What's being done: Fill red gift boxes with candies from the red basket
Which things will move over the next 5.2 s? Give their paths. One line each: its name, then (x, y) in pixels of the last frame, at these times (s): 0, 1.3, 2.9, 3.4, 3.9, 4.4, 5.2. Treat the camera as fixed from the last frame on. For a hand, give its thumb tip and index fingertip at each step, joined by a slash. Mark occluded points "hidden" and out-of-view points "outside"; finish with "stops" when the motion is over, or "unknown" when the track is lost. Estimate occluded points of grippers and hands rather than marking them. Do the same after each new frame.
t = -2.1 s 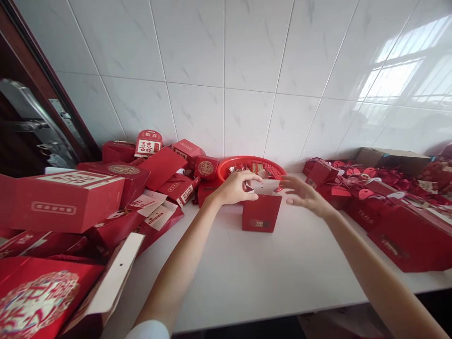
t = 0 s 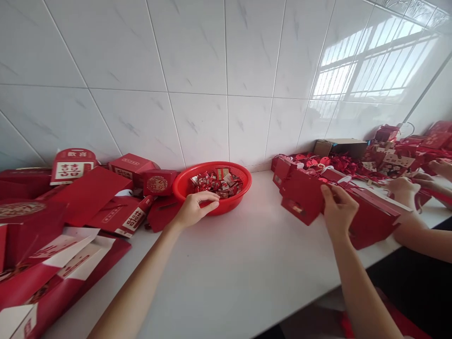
red gift box with window: (305, 196) (315, 197) stops
red gift box with rounded flaps and white label: (2, 247) (2, 247) outside (243, 219) (235, 236) (238, 231) (229, 232)
left hand: (220, 203)/(220, 203) (219, 206)/(220, 207) (3, 205)/(29, 129) (235, 242)/(258, 222) (244, 238)/(235, 227) (247, 231)/(235, 231) (228, 220)/(229, 217)
right hand: (322, 183)/(320, 188) (260, 205)/(256, 204) (227, 257)/(220, 259) (259, 219)/(241, 202) (250, 221)/(242, 200) (245, 230)/(244, 198) (247, 215)/(238, 203)

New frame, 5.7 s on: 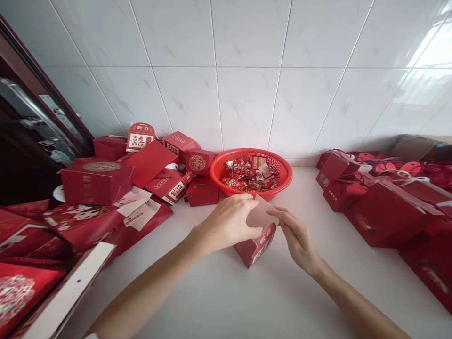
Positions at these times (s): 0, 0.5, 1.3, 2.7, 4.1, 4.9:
left hand: (264, 226)/(256, 220) (262, 243)/(254, 203) (252, 259)/(244, 205) (246, 191)/(248, 185) (261, 169)/(258, 166) (252, 150)/(253, 159)
right hand: (282, 219)/(266, 213) (272, 230)/(268, 205) (275, 236)/(269, 207) (285, 186)/(282, 180) (258, 165)/(259, 165) (246, 180)/(247, 159)

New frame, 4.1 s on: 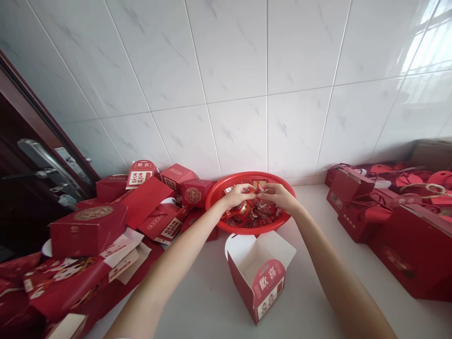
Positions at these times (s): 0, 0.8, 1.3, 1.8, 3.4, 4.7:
red and orange snack packet: hidden hidden (262, 186) (274, 181) (280, 184) (271, 186)
tan and red striped snack packet: (259, 186) (259, 186) (259, 186) (259, 186) (262, 193) (248, 166)
left hand: (260, 197)/(257, 193) (249, 176)/(252, 184) (255, 179)/(256, 186) (251, 192)/(247, 199) (254, 208)/(259, 196) (250, 185)/(251, 182)
right hand: (255, 194)/(257, 193) (245, 212)/(245, 186) (259, 183)/(260, 184) (279, 174)/(281, 180) (281, 172)/(283, 175) (271, 176)/(272, 176)

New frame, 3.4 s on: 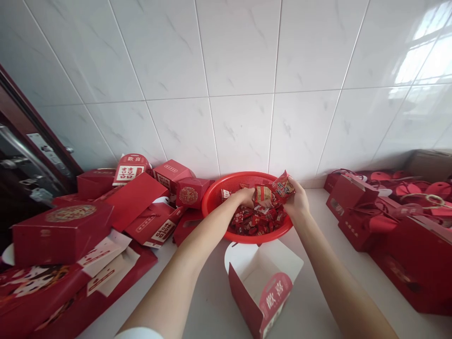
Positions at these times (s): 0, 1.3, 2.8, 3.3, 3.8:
red and orange snack packet: (283, 187) (274, 190) stops
tan and red striped snack packet: (262, 195) (250, 167) hidden hidden hidden
left hand: (253, 211)/(258, 198) (252, 187)/(253, 184) (255, 205)/(257, 206) (248, 217)/(255, 212) (258, 181)/(253, 175)
right hand: (286, 175)/(287, 179) (275, 179)/(276, 179) (281, 178)/(284, 181) (279, 179)/(283, 181) (275, 180)/(279, 182)

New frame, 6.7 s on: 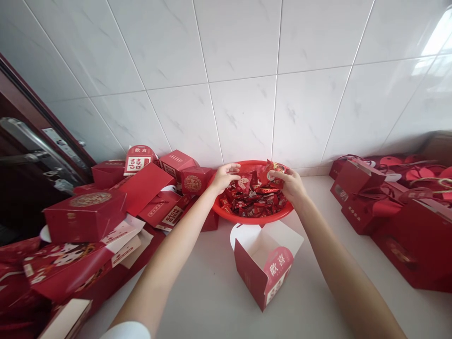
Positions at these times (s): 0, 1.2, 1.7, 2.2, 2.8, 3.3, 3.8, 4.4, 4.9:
red gift box with rounded flaps and white label: (264, 265) (264, 265) (264, 265) (264, 265) (264, 265) (264, 265) (266, 275) (275, 281) (271, 290)
red and orange snack packet: (275, 172) (275, 174) (274, 174) (290, 186) (301, 205) (305, 271) (292, 212) (267, 224) (275, 265)
dark red patterned candy packet: (244, 182) (253, 174) (252, 175) (254, 203) (261, 227) (261, 243) (257, 279) hidden hidden
left hand: (240, 179)/(240, 168) (245, 181)/(247, 182) (251, 177)/(245, 180) (258, 211)/(240, 198) (256, 237)/(256, 232) (253, 246)/(266, 235) (263, 269)/(267, 251) (275, 297)/(275, 247) (268, 311)/(242, 206)
right hand: (269, 171)/(274, 168) (269, 167)/(273, 167) (264, 171)/(269, 168) (277, 171)/(280, 170) (288, 225)/(284, 208) outside/(293, 312) (277, 237)/(277, 217) (265, 248)/(256, 221) (272, 270)/(256, 242)

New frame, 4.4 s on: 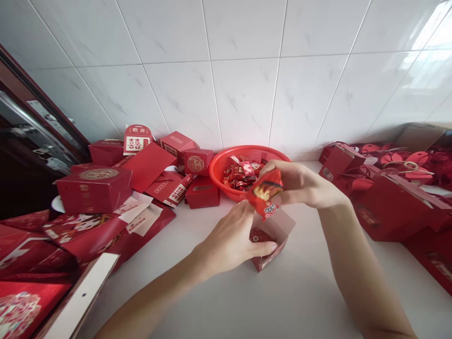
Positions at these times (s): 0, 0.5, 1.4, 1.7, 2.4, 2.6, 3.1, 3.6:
red gift box with rounded flaps and white label: (270, 241) (267, 247) (263, 246) (259, 238) (258, 235) (257, 236) (258, 230) (256, 231)
red and orange snack packet: (267, 193) (271, 228) (258, 230) (258, 233) (258, 233) (258, 233) hidden hidden
left hand: (274, 243)/(274, 210) (269, 252)/(246, 179) (260, 246)/(251, 182) (257, 240)/(255, 186) (256, 226)/(255, 204) (257, 219)/(255, 204) (244, 227)/(259, 199) (248, 229)/(260, 197)
right hand: (271, 201)/(263, 184) (272, 225)/(258, 207) (263, 238)/(252, 247) unknown

